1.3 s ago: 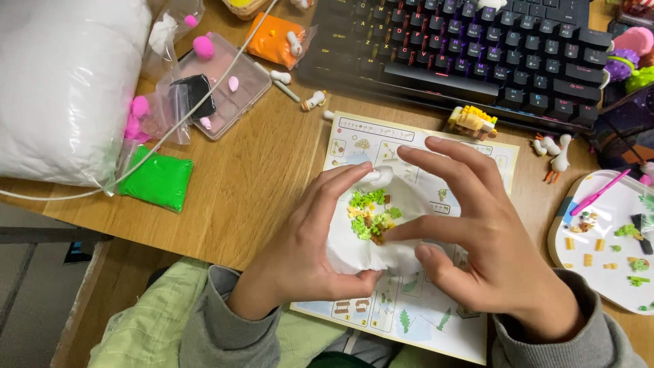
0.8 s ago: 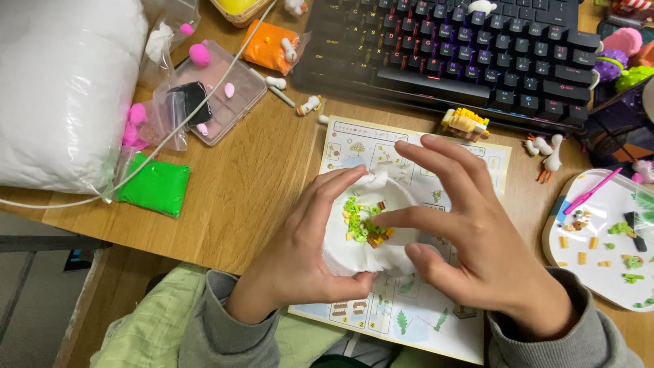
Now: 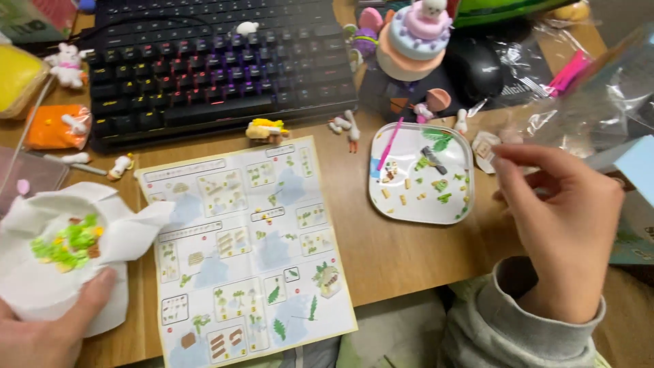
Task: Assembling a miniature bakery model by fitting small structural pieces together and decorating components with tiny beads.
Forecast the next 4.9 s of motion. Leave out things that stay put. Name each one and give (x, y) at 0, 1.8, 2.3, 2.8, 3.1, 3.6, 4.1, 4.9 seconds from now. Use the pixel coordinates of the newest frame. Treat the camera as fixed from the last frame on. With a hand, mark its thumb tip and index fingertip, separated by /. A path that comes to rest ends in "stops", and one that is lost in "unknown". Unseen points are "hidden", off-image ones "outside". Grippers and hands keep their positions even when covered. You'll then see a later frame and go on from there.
tissue-lined bowl of tiny bricks: (67, 250) hidden (91, 259) stops
white square tray with bricks and tools: (421, 174) (421, 174) (421, 174) (421, 174) (420, 177) (417, 181) (413, 183) (412, 192)
right hand: (503, 159)/(496, 155) (465, 214)/(469, 224) (448, 199)/(452, 203) (443, 187)/(436, 178) (465, 225)/(456, 211) (450, 247)/(446, 239) (458, 197)/(445, 171) (490, 212)/(474, 188)

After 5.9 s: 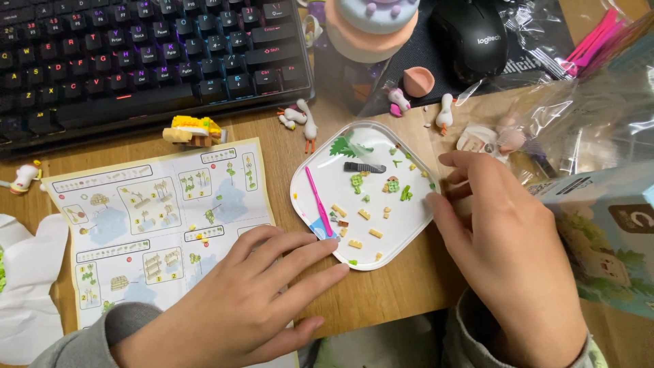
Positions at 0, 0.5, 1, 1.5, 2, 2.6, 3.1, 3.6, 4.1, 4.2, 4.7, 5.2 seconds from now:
white square tray with bricks and tools: (365, 195) (381, 210) (379, 217) (380, 206) (370, 192) (378, 177) (379, 177) (374, 181) stops
left hand: (325, 320)/(338, 271) (324, 324)/(342, 285) (321, 335)/(342, 276) (313, 353)/(338, 289) (307, 300)/(296, 258) (308, 301)/(302, 256) (305, 290)/(303, 234) (307, 294)/(310, 248) (304, 291)/(307, 259) (304, 291)/(306, 259) (305, 297)/(295, 262) (305, 299)/(299, 256)
right hand: (439, 201)/(452, 165) (444, 180)/(443, 167) (367, 179)/(370, 170) (348, 164)/(357, 156) (333, 165)/(337, 156) (332, 172)/(332, 163) (335, 171)/(341, 162) (330, 162)/(311, 146) (398, 133)/(404, 76) (337, 174)/(333, 153) (323, 178)/(319, 169) (327, 175)/(331, 166)

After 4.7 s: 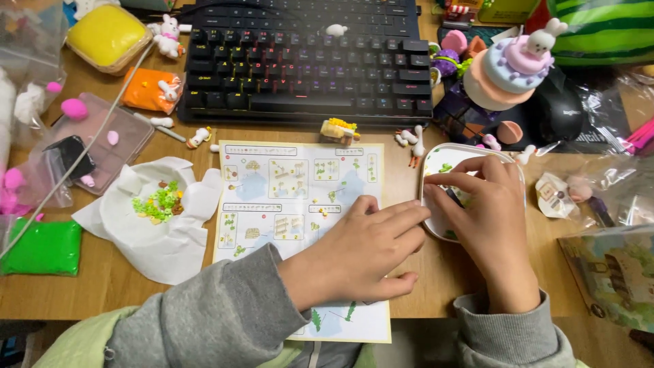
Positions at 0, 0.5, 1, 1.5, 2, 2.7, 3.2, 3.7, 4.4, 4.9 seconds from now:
left hand: (411, 275)/(406, 247) (410, 278)/(406, 243) (412, 268)/(412, 239) (322, 215)/(317, 211) (313, 201)/(307, 204) (300, 201)/(295, 200) (297, 206)/(292, 202) (295, 207)/(290, 198) (208, 192)/(206, 187) (159, 228)/(112, 181)
right hand: (432, 187)/(429, 180) (431, 187)/(435, 181) (457, 177)/(459, 178) (342, 217)/(334, 224) (336, 221)/(332, 206) (358, 220)/(354, 214) (355, 222)/(351, 218) (356, 226)/(352, 219) (359, 224)/(353, 217) (373, 224)/(365, 220)

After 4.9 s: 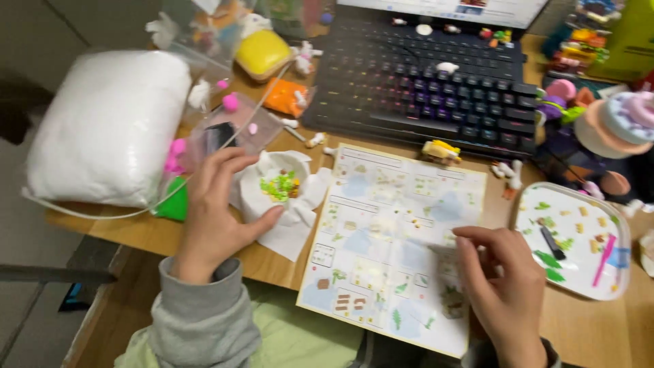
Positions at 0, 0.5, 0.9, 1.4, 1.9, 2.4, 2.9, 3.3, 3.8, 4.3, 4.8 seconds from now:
tissue-lined bowl of tiny bricks: (280, 191) (280, 191) (280, 191) (280, 191) (278, 187) (280, 183) (333, 214) (336, 215) (335, 220) (320, 207) (325, 215)
left hand: (278, 206)/(257, 161) (270, 193)/(269, 174) (282, 180)/(281, 182) (281, 182)/(278, 173) (291, 222)/(269, 144) (287, 229)/(271, 136) (327, 262)/(330, 167) (330, 257)/(337, 169) (335, 265)/(344, 176) (315, 252)/(319, 157) (313, 262)/(324, 166)
right hand: (464, 241)/(456, 236) (451, 198)/(441, 189) (459, 149)/(452, 147) (528, 142)/(520, 140) (521, 147)/(511, 147) (528, 145)/(518, 143) (467, 160)/(456, 159) (368, 206)/(359, 199) (346, 214)/(351, 210) (400, 184)/(401, 179) (379, 202)/(368, 193)

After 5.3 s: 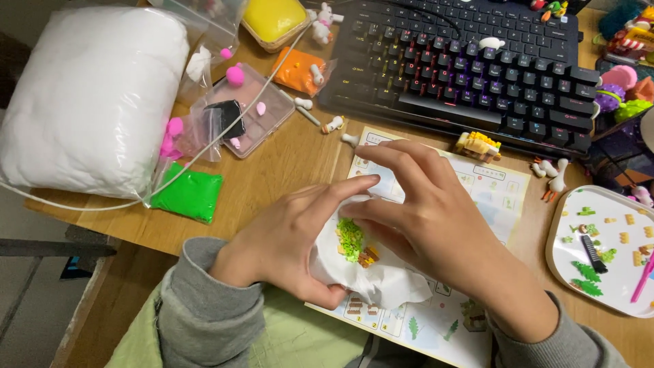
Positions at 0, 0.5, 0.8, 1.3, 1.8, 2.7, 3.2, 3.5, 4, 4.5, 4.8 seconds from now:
tissue-lined bowl of tiny bricks: (360, 247) (359, 243) (360, 243) (356, 237) (358, 231) (353, 223) (352, 221) (341, 217) (346, 227) (351, 234) (351, 235)
left hand: (343, 292)/(369, 185) (342, 290)/(371, 182) (344, 289)/(371, 184) (345, 288)/(369, 179) (351, 282)/(364, 180) (341, 273)/(357, 169) (338, 275)/(344, 166) (330, 262)/(333, 160) (335, 279)/(346, 168) (336, 285)/(355, 179) (338, 283)/(356, 179)
right hand: (356, 219)/(350, 205) (371, 234)/(373, 228) (367, 243)/(365, 228) (393, 245)/(359, 249) (360, 255)/(361, 248) (362, 238)/(373, 232) (439, 209)/(451, 216) (440, 222)/(447, 215) (425, 227)/(418, 215) (414, 227)/(406, 215) (370, 249)/(345, 229)

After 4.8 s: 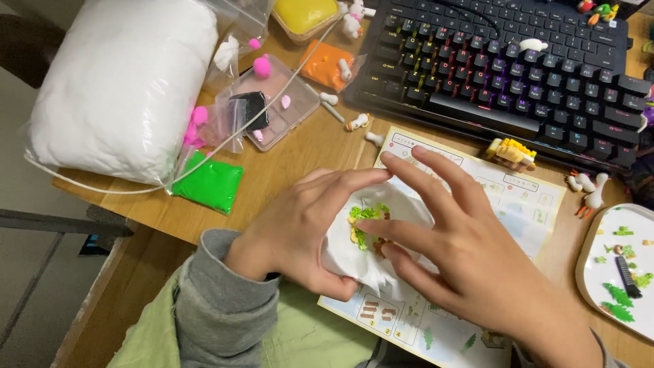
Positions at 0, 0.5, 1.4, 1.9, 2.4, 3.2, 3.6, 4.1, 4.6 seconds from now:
tissue-lined bowl of tiny bricks: (374, 235) (373, 232) (375, 233) (376, 233) (438, 155) (494, 141) (491, 180) (489, 186) (492, 190)
left hand: (356, 283)/(383, 178) (358, 285)/(386, 181) (359, 286)/(388, 182) (362, 283)/(388, 179) (419, 210)/(458, 87) (464, 198)/(528, 83) (464, 235)/(522, 121) (471, 246)/(521, 135) (467, 247)/(519, 137)
right hand: (394, 252)/(369, 229) (412, 249)/(381, 237) (410, 252)/(378, 245) (420, 240)/(395, 241) (500, 154)/(475, 143) (541, 149)/(525, 135) (587, 165)/(510, 184) (573, 181)/(498, 191) (610, 175)/(532, 177)

